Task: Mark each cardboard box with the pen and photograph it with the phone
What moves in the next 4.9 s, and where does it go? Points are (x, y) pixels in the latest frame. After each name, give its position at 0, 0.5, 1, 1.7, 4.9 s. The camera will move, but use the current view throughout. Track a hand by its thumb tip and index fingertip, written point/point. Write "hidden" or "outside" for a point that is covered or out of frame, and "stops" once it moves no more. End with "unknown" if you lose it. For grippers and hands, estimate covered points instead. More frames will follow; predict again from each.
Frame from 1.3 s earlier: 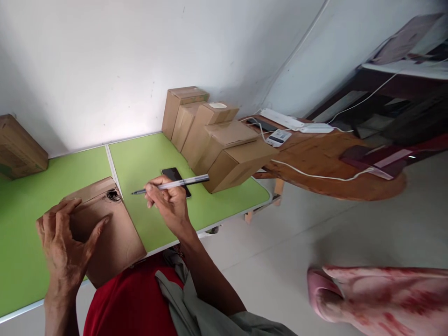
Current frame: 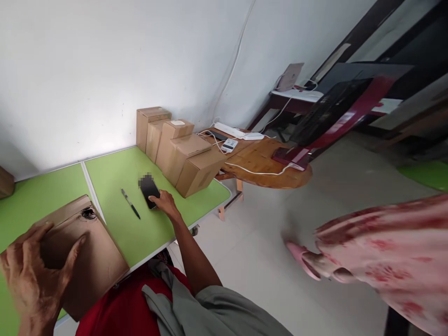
smartphone: (150, 190) (125, 218) (92, 248) (150, 202) (153, 202)
flat cardboard box with a small corner hole: (80, 255) (82, 258) (67, 256) (79, 257) hidden
right hand: (148, 198)/(152, 196) (141, 230)/(128, 223) (119, 256)/(96, 253) (149, 197)/(154, 206) (230, 165)/(208, 169)

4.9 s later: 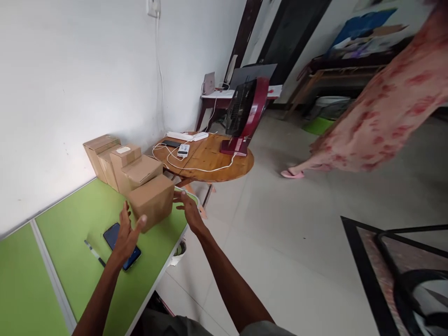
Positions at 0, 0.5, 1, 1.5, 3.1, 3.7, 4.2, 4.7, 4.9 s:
pen: (94, 253) (94, 253) (94, 253) (94, 253) (94, 253) (96, 262) (68, 289) outside outside
printed cardboard box with a white label: (152, 202) (151, 215) (85, 282) (64, 318) outside outside outside outside outside
right hand: (182, 188)/(169, 192) (182, 202)/(160, 202) (115, 265)/(109, 233) (101, 250)/(90, 268) outside/(61, 268) (103, 274)/(104, 267) (51, 301)/(61, 288) (38, 335)/(45, 330) outside

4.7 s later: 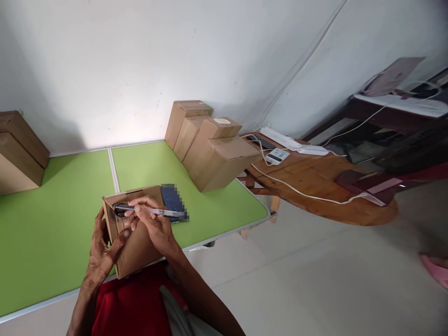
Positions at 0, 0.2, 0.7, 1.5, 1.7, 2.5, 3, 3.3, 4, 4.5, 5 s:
pen: (149, 211) (148, 216) (149, 203) (146, 199) (148, 206) stops
smartphone: (174, 203) (174, 203) (174, 203) (174, 203) (173, 197) (176, 217) (117, 247) (121, 243) (172, 199) (167, 203) (164, 207)
printed cardboard box with a white label: (136, 230) (130, 228) (133, 229) (106, 222) (109, 222) (120, 225) (140, 223) (140, 224) (103, 224) (107, 225) (109, 231)
left hand: (129, 229)/(108, 207) (123, 226)/(104, 207) (126, 227)/(105, 207) (97, 223)/(86, 218) (100, 223)/(89, 216) (108, 225)/(97, 215) (112, 240)/(105, 220) (111, 240)/(105, 219) (92, 226)/(82, 220) stops
right hand: (133, 204)/(128, 207) (132, 211)/(129, 217) (133, 197)/(130, 201) (146, 204)/(151, 205) (165, 208)/(177, 199) (175, 228)/(167, 223) (122, 262)/(111, 234) (121, 258)/(112, 234) (164, 201)/(162, 201) (165, 204)/(170, 207) (162, 213)/(165, 201)

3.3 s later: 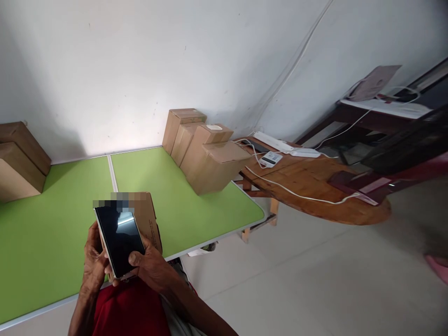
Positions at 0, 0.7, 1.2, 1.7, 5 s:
smartphone: (120, 238) (169, 201) (165, 206) (162, 210) hidden
printed cardboard box with a white label: (140, 227) (104, 228) (108, 229) (110, 235) hidden
taped cardboard box with a torn corner: (221, 167) (221, 167) (221, 167) (221, 167) (183, 198)
left hand: (112, 242)/(105, 223) (94, 229)/(83, 224) (96, 230)/(86, 225) (95, 231)/(86, 224) (150, 189)/(160, 198)
right hand: (121, 258)/(112, 236) (163, 204)/(161, 205) (165, 208)/(169, 211) (161, 216)/(164, 205) (260, 210)/(217, 201)

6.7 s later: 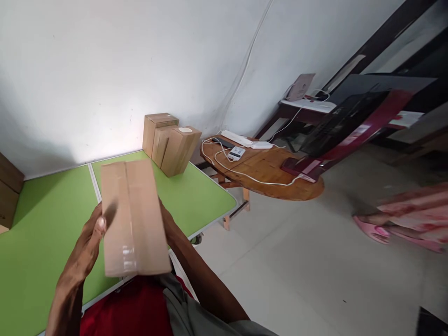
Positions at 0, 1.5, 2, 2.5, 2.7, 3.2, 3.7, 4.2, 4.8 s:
pen: hidden hidden hidden (136, 205) (132, 210) (151, 197) (147, 206) (140, 207) (165, 188)
taped cardboard box with a torn corner: (133, 218) (102, 238) (102, 241) (96, 237) (97, 236) (101, 236) (104, 235) stops
left hand: (105, 212)/(110, 199) (96, 217)/(66, 197) (103, 214)/(84, 214) (86, 211)/(73, 205) (89, 212)/(79, 205) (92, 209)/(88, 203) (88, 208)/(90, 200) (85, 211)/(93, 202) (85, 213)/(92, 204)

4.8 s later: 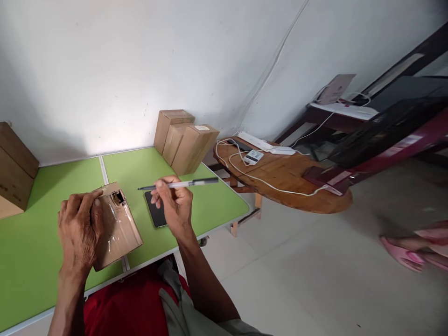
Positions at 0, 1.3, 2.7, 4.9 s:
pen: (178, 184) (135, 215) stops
smartphone: (156, 210) (154, 204) (160, 195) (158, 208)
taped cardboard box with a torn corner: (114, 227) (114, 227) (114, 226) outside
left hand: (96, 200)/(103, 194) (97, 199)/(103, 194) (97, 199)/(102, 192) (4, 256)/outside
right hand: (154, 179)/(152, 188) (150, 219)/(158, 209) (165, 197)/(156, 194) unknown

